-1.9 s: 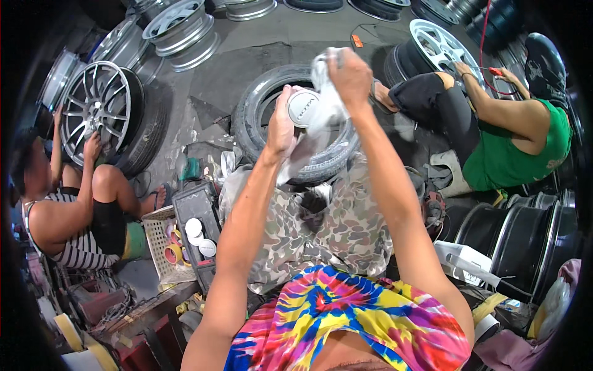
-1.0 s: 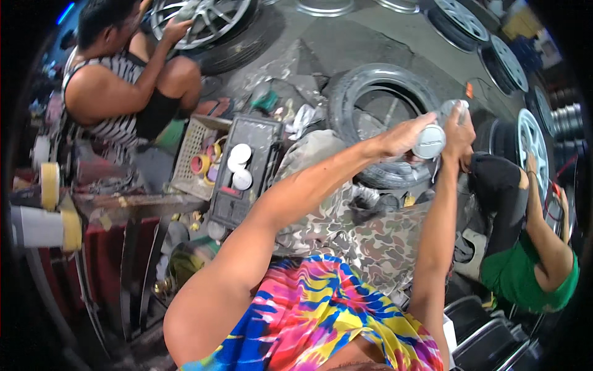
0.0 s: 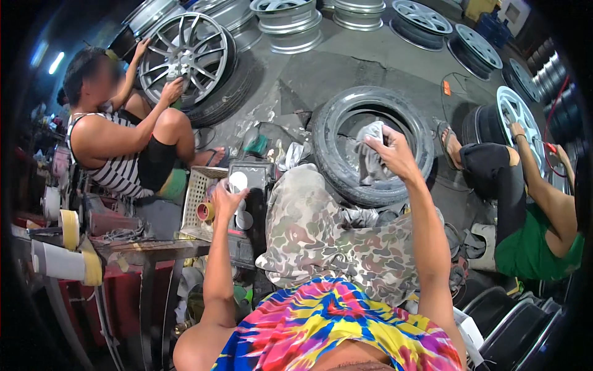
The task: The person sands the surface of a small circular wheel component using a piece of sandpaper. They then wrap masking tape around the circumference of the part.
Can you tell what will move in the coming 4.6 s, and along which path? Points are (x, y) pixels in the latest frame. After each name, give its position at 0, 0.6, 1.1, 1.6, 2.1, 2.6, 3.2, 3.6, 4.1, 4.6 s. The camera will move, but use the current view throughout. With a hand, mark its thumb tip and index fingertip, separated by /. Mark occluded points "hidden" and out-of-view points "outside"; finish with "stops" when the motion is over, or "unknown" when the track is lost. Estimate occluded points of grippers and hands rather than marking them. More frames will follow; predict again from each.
round silver wheel center cap: (238, 182) (326, 158) (271, 147) (257, 180) (257, 180) (257, 180) (257, 180) hidden hidden hidden
round silver wheel center cap: hidden hidden hidden hidden (239, 184) (328, 166) (324, 159) (253, 177) (258, 178) (258, 177)
white-grey cloth rag: (372, 150) (342, 157) (385, 137) (377, 143) (365, 148) (342, 163) (346, 154) (355, 154) stops
left hand: (247, 190)/(229, 180) (334, 165)/(330, 142) (278, 158)/(260, 137) (258, 196)/(236, 187) (248, 190)/(229, 181) (330, 181)/(336, 155) (330, 171)/(327, 142) (260, 179)/(241, 170) (265, 187)/(247, 170) (263, 186)/(250, 167)
right hand: (367, 138)/(366, 135) (333, 163)/(344, 139) (383, 130)/(391, 125) (370, 141)/(381, 136) (358, 146)/(362, 138) (330, 173)/(335, 143) (335, 151)/(343, 133) (348, 159)/(359, 148) stops

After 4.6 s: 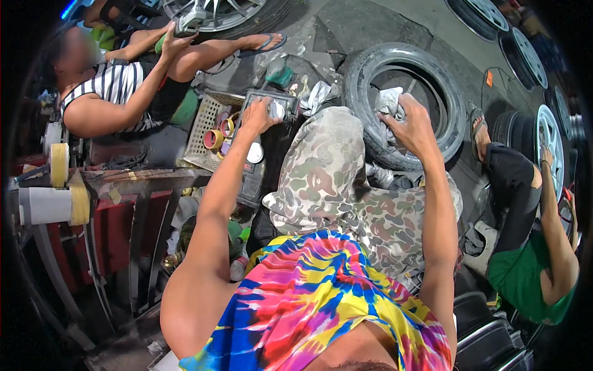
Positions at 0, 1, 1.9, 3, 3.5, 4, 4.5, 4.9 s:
round silver wheel center cap: (254, 153) (254, 153) (254, 153) (254, 153) (268, 134) (440, 110) (331, 79) (278, 109)
white-grey cloth rag: (390, 109) (387, 110) (386, 111) (389, 112) (388, 109) (384, 106) (424, 102) (469, 138)
left hand: (279, 121)/(269, 99) (253, 102)/(243, 92) (283, 122)/(269, 98) (273, 125)/(261, 99) (266, 143)/(254, 125) (366, 109)/(376, 90) (315, 86)/(301, 53) (277, 114)/(264, 97)
right hand: (384, 115)/(398, 108) (381, 117)/(394, 109) (382, 120)/(393, 110) (386, 121)/(399, 112) (381, 119)/(389, 103) (372, 99)/(379, 86) (413, 95)/(425, 98) (471, 128)/(478, 126)

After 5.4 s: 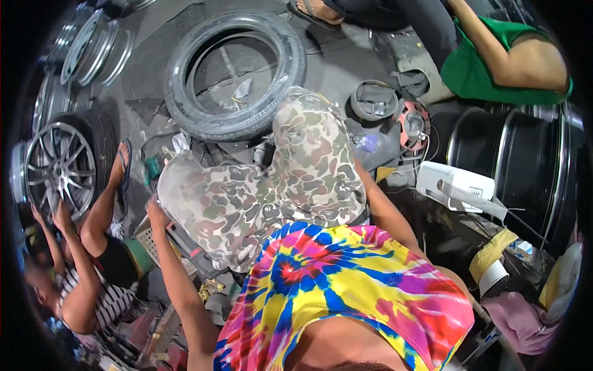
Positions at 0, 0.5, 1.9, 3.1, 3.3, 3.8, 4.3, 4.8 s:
round silver wheel center cap: (149, 199) (136, 193) (139, 105) (176, 234) stops
white-grey cloth rag: (320, 130) (340, 176) hidden hidden hidden hidden hidden hidden
yellow masking tape roll with red core: hidden hidden hidden (160, 235) (160, 235) (176, 217) (129, 221) (144, 190)
left hand: (169, 202)/(159, 191) (146, 193)/(135, 185) (164, 87)/(138, 78) (193, 221)/(168, 219) (160, 231)/(157, 233) (177, 223)/(180, 224) (137, 225)/(134, 229) (148, 185)/(135, 180)
right hand: (330, 167)/(335, 163) (330, 192)/(332, 191) (366, 149)/(366, 144) (318, 63)/(323, 62) (315, 62)/(321, 61) (321, 63)/(327, 63) (295, 77)/(301, 74) (177, 195)/(153, 163)

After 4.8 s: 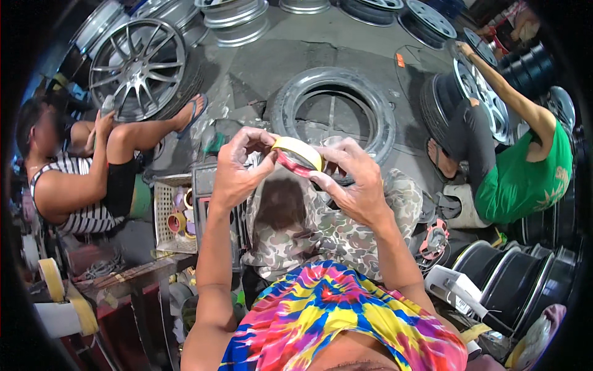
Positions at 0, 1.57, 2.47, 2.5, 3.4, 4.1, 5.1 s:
yellow masking tape roll with red core: (297, 156) (343, 178) (345, 171) (345, 171) (355, 160) (360, 163) (351, 167)
left hand: (276, 153)/(269, 140) (327, 170)/(340, 155) (328, 170)/(328, 158) (330, 172)/(330, 159) (337, 171)/(336, 161) (338, 173)/(338, 167) (333, 178)/(324, 174)
right hand: (313, 180)/(319, 146) (341, 191)/(346, 172) (348, 184)/(353, 165) (349, 185)/(353, 165) (346, 184)/(354, 175) (346, 185)/(351, 176) (347, 192)/(343, 182)

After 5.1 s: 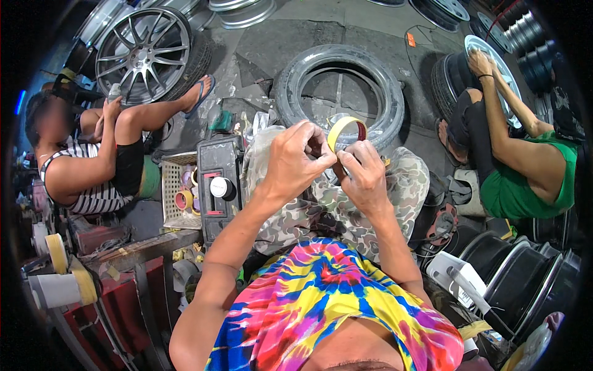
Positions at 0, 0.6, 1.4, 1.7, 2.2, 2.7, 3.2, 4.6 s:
yellow masking tape roll with red core: (347, 137) (346, 140) (343, 140) (341, 143) (338, 149) (339, 146) (235, 149) hidden
left hand: (328, 149)/(319, 144) (324, 151)/(319, 146) (318, 152)/(313, 146) (319, 152)/(315, 148) (321, 157)/(312, 152) (324, 154)/(317, 147) (208, 137)/(211, 137) (224, 185)/(215, 186)
right hand: (345, 166)/(339, 154) (342, 166)/(341, 155) (338, 166)/(338, 154) (338, 169)/(334, 156) (334, 174)/(331, 162) (330, 169)/(334, 157) (239, 169)/(250, 155) (234, 195)/(235, 194)

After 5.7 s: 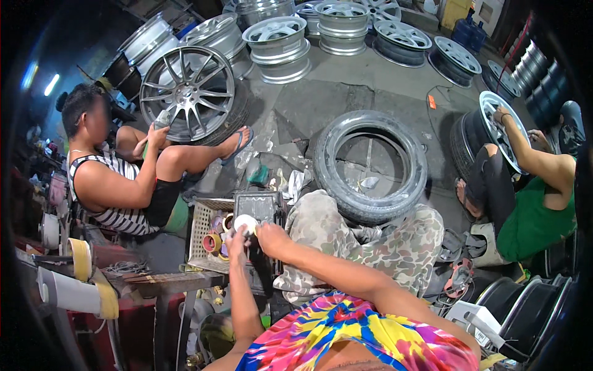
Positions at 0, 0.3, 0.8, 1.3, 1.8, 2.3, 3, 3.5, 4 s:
round silver wheel center cap: (246, 225) (256, 178) (385, 162) (415, 222) (418, 180) (416, 223) (336, 269) (375, 275) (354, 256)
yellow masking tape roll with red core: hidden (274, 200) (380, 193) (442, 190) (414, 226) (424, 231) (402, 209) hidden hidden
left hand: (245, 225)/(241, 224) (251, 178)/(249, 169) (369, 160)/(362, 133) (401, 230)/(399, 208) (400, 179)/(387, 168) (410, 231)/(412, 187) (337, 290)/(354, 252) (369, 295)/(384, 267) (363, 253)/(367, 231)
right hand: (259, 239)/(262, 233) (269, 207)/(274, 201) (379, 197)/(372, 205) (466, 182)/(441, 174) (413, 216)/(403, 226) (414, 232)/(416, 231) (385, 237)/(390, 229) (211, 238)/(204, 214) (386, 209)/(388, 203)

